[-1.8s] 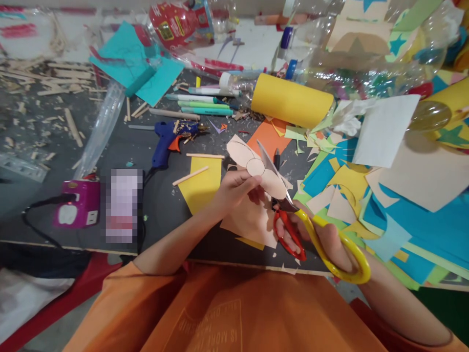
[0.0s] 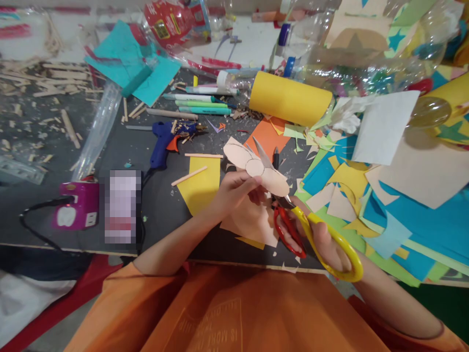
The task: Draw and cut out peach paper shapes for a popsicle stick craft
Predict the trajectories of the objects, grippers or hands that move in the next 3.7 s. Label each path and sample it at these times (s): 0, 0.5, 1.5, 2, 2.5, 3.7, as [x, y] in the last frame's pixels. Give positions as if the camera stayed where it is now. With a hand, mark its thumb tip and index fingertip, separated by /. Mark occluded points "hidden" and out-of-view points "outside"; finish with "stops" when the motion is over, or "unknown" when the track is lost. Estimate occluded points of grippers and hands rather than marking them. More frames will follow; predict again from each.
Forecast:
peach paper propeller shape: [255, 168] [256, 169] [255, 173] [255, 177] [255, 179] [264, 179]
left hand: [272, 177]/[263, 196] [271, 176]/[260, 197] [258, 171]/[247, 192] [257, 176]/[245, 194] [255, 174]/[239, 188] [265, 174]/[259, 194]
right hand: [316, 221]/[280, 216] [322, 230]/[284, 218] unknown

